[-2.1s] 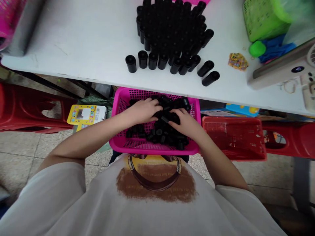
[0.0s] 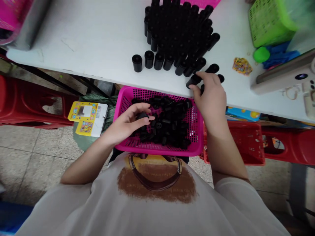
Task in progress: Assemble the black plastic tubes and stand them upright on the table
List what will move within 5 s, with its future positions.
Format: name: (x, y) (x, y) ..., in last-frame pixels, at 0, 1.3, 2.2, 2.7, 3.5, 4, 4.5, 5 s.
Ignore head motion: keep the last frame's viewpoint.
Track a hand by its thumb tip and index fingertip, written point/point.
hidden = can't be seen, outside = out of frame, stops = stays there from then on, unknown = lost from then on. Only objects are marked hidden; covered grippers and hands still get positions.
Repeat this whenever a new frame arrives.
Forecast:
black plastic tube: hidden (191, 115) (187, 117) (179, 120) (172, 129) (184, 106) (204, 85) (204, 85)
black plastic tube: hidden hidden hidden hidden hidden (150, 126) (132, 122) (139, 122)
left hand: (149, 120)/(149, 108) (162, 117)/(164, 110) (151, 126)/(147, 124) (159, 123)/(162, 116) (164, 115)/(151, 121) (154, 111)/(151, 115) (128, 124)/(123, 105) (136, 123)/(131, 97)
right hand: (190, 86)/(195, 74) (199, 111)/(191, 109) (189, 117)/(188, 112) (183, 122)/(186, 117) (171, 136)/(178, 133) (184, 113)/(187, 101) (177, 111)/(171, 105) (153, 137)/(150, 132)

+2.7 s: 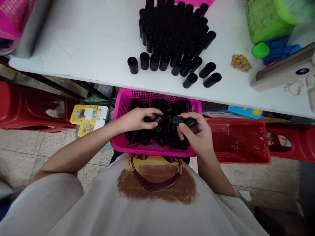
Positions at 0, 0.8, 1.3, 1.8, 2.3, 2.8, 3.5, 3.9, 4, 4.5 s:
black plastic tube: (176, 121) (168, 130) (180, 107) (200, 85) stops
black plastic tube: hidden hidden (146, 127) (128, 124) (136, 124) (146, 126) (154, 128) (151, 89) (147, 78) (149, 69)
left hand: (158, 124)/(160, 117) (159, 117)/(149, 123) (150, 113)/(148, 116) (124, 126)/(120, 107) (132, 125)/(128, 100) (140, 126)/(140, 115) (155, 134)/(148, 128) (154, 100)/(150, 86) (152, 86)/(148, 73) (164, 108)/(162, 104)
right hand: (180, 123)/(184, 118) (168, 137)/(174, 134) (181, 114)/(182, 102) (174, 112)/(169, 106) (152, 138)/(149, 133) (158, 134)/(146, 118) (164, 122)/(161, 117) (182, 112)/(178, 104) (188, 109)/(184, 110) (195, 124)/(193, 111)

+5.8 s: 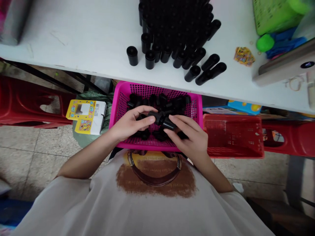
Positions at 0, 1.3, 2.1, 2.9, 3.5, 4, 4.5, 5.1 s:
black plastic tube: (169, 123) (175, 71) stops
black plastic tube: hidden (140, 112) (150, 124) (124, 58) stops
black plastic tube: hidden hidden hidden (184, 122) (179, 121) (170, 125) (143, 82) (145, 63)
left hand: (159, 120)/(158, 114) (148, 119)/(143, 109) (155, 134)/(155, 118) (123, 67)/(119, 48) (145, 112)/(146, 104) (168, 136)/(168, 126) (148, 90)/(142, 76) (150, 77)/(145, 52)
right hand: (166, 130)/(165, 117) (161, 119)/(158, 115) (155, 123)/(151, 119) (189, 113)/(181, 111) (188, 115)/(180, 116) (176, 126)/(177, 118) (210, 111)/(201, 107) (168, 127)/(166, 122)

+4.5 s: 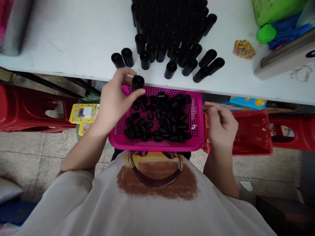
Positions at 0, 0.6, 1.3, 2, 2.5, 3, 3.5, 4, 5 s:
black plastic tube: (138, 84) (138, 63) stops
black plastic tube: hidden hidden (161, 114) (162, 117) (163, 119) (161, 121) (160, 122) (163, 111) (159, 69)
black plastic tube: hidden hidden hidden (147, 124) (148, 124) (146, 122) (147, 122) (148, 114) (150, 121)
left hand: (144, 91)/(137, 77) (146, 78)/(138, 53) (158, 118)/(165, 112) (163, 124)/(159, 122) (166, 126)/(163, 116) (167, 129)/(162, 117) (166, 126)/(162, 119) (169, 119)/(166, 103) (170, 122)/(160, 123)
right hand: (209, 109)/(200, 105) (168, 127)/(166, 122) (192, 102)/(190, 109) (177, 111)/(174, 102) (180, 118)/(179, 115) (166, 132)/(183, 126) (173, 129)/(184, 124) (158, 132)/(165, 112) (190, 103)/(180, 107)

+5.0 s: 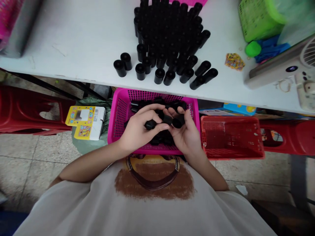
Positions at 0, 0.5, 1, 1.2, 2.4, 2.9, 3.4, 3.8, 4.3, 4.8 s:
black plastic tube: (167, 120) (164, 121) (163, 124) (164, 121) (170, 78) stops
black plastic tube: (150, 125) (147, 129) (155, 129) (156, 127) (171, 113) (176, 92) (180, 78) (179, 80) stops
black plastic tube: hidden hidden hidden hidden hidden hidden hidden hidden (171, 110) (161, 129)
left hand: (169, 126)/(160, 127) (166, 126)/(157, 129) (167, 133)/(164, 124) (167, 125)/(167, 117) (164, 114)/(174, 80) (172, 147)/(189, 130) (159, 123)/(164, 117) (172, 117)/(180, 102) (167, 117)/(173, 109) (162, 138)/(162, 113)
right hand: (188, 109)/(178, 112) (189, 111)/(174, 116) (173, 128)/(156, 117) (183, 119)/(166, 106) (169, 122)/(171, 108) unknown

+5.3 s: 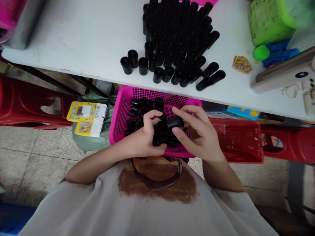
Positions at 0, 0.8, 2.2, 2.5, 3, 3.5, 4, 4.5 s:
black plastic tube: (174, 123) (201, 89) (196, 82) stops
black plastic tube: hidden (150, 122) (157, 130) (157, 130) (157, 131) (214, 86) stops
black plastic tube: hidden (142, 132) (144, 132) (144, 133) (146, 131) (137, 123) (146, 125) (144, 125)
left hand: (166, 145)/(166, 118) (156, 115)/(157, 116) (163, 137)/(163, 129) (162, 138)/(164, 128) (164, 140)/(164, 117) (144, 125)/(140, 111) (151, 130)/(144, 112) (151, 131)/(145, 117)
right hand: (174, 128)/(169, 110) (207, 94)/(203, 78) (172, 125)/(166, 116) (165, 138)/(164, 125) (158, 142)/(150, 135) (211, 86)/(223, 83) (163, 126)/(164, 123) (169, 126)/(171, 114)

